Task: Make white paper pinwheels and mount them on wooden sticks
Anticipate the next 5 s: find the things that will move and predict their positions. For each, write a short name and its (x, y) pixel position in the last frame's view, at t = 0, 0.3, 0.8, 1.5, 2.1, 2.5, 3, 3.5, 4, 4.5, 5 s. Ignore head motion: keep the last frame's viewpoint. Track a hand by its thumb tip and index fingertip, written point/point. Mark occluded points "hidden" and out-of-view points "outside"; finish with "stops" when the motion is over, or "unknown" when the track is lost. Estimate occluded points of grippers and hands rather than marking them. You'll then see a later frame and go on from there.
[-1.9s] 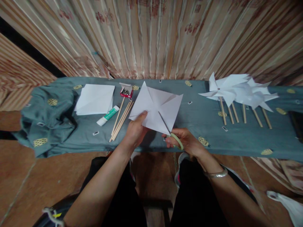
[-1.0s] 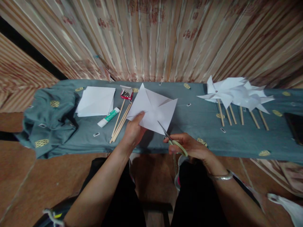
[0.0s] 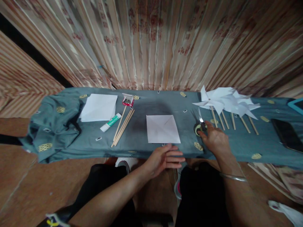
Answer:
green and white glue stick: (112, 122) (112, 122) (112, 123) (136, 124) (155, 125) (179, 119) (175, 119) (171, 118) (169, 120) (167, 120) (166, 120)
white glue stick cap: (103, 129) (103, 129) (110, 130) (122, 131) (141, 130) (140, 130) stops
left hand: (174, 144)/(179, 150) (171, 147)/(171, 151) (110, 126)/(107, 119) (132, 130)/(132, 123) (148, 132)/(148, 124) (143, 131)/(146, 124) (166, 143)/(167, 132) stops
right hand: (200, 130)/(205, 121) (198, 127)/(203, 120) (177, 120)/(179, 115) (146, 129)/(149, 119) (160, 121)/(160, 122) (181, 111)/(178, 116) (176, 114)/(173, 118) (165, 120)/(169, 120) (162, 123)/(167, 122) (161, 124)/(166, 122) (160, 124)/(165, 123)

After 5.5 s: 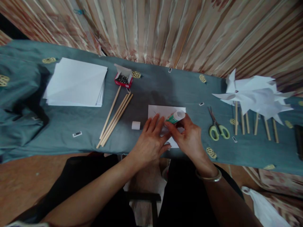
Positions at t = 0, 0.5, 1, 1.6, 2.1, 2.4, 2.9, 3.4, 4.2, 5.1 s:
green and white glue stick: (174, 118) (173, 120) (173, 121) (175, 124) (177, 126) (179, 125) (183, 124) (188, 120) (184, 122) (183, 120)
right hand: (167, 123)/(172, 121) (167, 125)/(170, 120) (166, 127)/(171, 123) (168, 130)/(172, 124) (171, 132)/(172, 126) (172, 132)/(174, 125) (175, 129)/(177, 125) (182, 121)/(182, 121) (176, 126)/(178, 122) (175, 123)/(177, 120)

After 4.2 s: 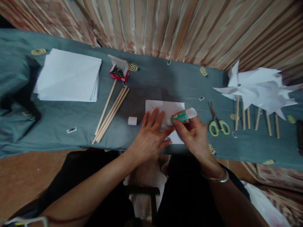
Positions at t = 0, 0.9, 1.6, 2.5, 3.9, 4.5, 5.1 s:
green and white glue stick: (182, 117) (181, 115) (177, 114) (181, 116) (175, 114) (169, 121) (161, 124)
white glue stick cap: (133, 121) (133, 121) (133, 121) (133, 121) (148, 115) (145, 122) (141, 129)
left hand: (170, 142)/(174, 128) (170, 142)/(174, 128) (170, 143)/(172, 129) (169, 144)/(173, 129) (151, 123)/(151, 111) (152, 127)/(153, 115) (147, 132)/(149, 121)
right hand: (174, 122)/(176, 117) (173, 118)/(175, 115) (169, 119)/(172, 115) (173, 121)/(175, 118) (186, 116)/(180, 112) (176, 125)/(175, 117) (165, 128)/(164, 122)

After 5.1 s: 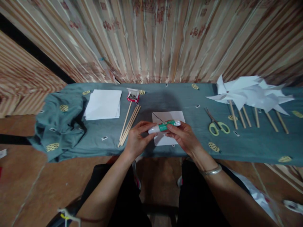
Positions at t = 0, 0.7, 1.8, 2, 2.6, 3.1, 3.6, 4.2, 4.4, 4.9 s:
white paper square with diagonal cuts: (169, 129) (169, 129) (169, 125) (166, 126) stops
green and white glue stick: (166, 126) (114, 118) (116, 122) stops
white glue stick cap: (151, 131) (105, 126) (107, 128) stops
left hand: (157, 133)/(157, 125) (113, 124)/(110, 120) (164, 143)/(167, 140) (159, 142)/(163, 140) (166, 147)/(173, 138) (165, 143)/(170, 137) stops
right hand: (167, 126)/(167, 124) (181, 120)/(179, 118) (188, 137)/(178, 131) (185, 145)/(175, 136) (173, 137)/(170, 133) (170, 134)/(169, 130) (169, 133)/(169, 131) (169, 133)/(168, 134) stops

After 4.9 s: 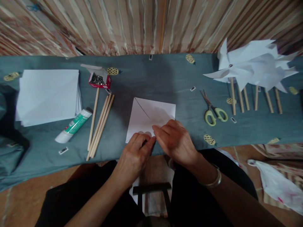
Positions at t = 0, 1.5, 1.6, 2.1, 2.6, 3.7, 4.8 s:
white paper square with diagonal cuts: (151, 122) (149, 123) (148, 126) (146, 136) (144, 134) stops
left hand: (153, 146)/(158, 138) (137, 143)/(146, 133) (126, 139)/(136, 131) (153, 161)/(155, 155) (149, 161)/(152, 155) stops
right hand: (156, 134)/(154, 134) (169, 112)/(165, 102) (170, 119)/(167, 110) (174, 139)/(162, 135) (157, 150)/(153, 146) (156, 142)/(155, 145) (152, 143)/(141, 142)

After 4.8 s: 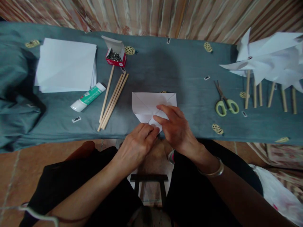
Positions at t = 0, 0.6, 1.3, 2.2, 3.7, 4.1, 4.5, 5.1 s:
white paper square with diagonal cuts: (154, 110) (155, 112) (159, 107) (156, 109) (160, 112) stops
left hand: (156, 138)/(161, 132) (155, 136)/(160, 132) (142, 118)/(154, 110) (149, 132)/(155, 126) (149, 110)/(151, 111) (149, 110)/(150, 104) stops
right hand: (160, 123)/(150, 120) (166, 95)/(161, 84) (184, 108)/(181, 99) (177, 125)/(170, 113) (175, 130)/(167, 128) (176, 131)/(167, 127) (172, 129)/(165, 120) (165, 123)/(152, 113)

